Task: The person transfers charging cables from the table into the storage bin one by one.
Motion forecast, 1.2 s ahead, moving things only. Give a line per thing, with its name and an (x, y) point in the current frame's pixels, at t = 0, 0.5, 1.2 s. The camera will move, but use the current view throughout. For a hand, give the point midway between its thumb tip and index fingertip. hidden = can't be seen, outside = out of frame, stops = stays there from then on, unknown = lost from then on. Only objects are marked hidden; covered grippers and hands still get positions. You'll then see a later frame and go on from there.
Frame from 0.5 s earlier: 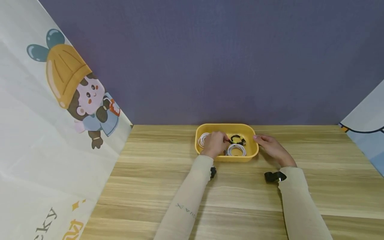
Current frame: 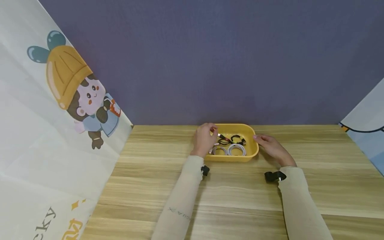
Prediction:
left hand: (219, 129) (203, 127) (201, 127)
right hand: (256, 138) (257, 133) (256, 129)

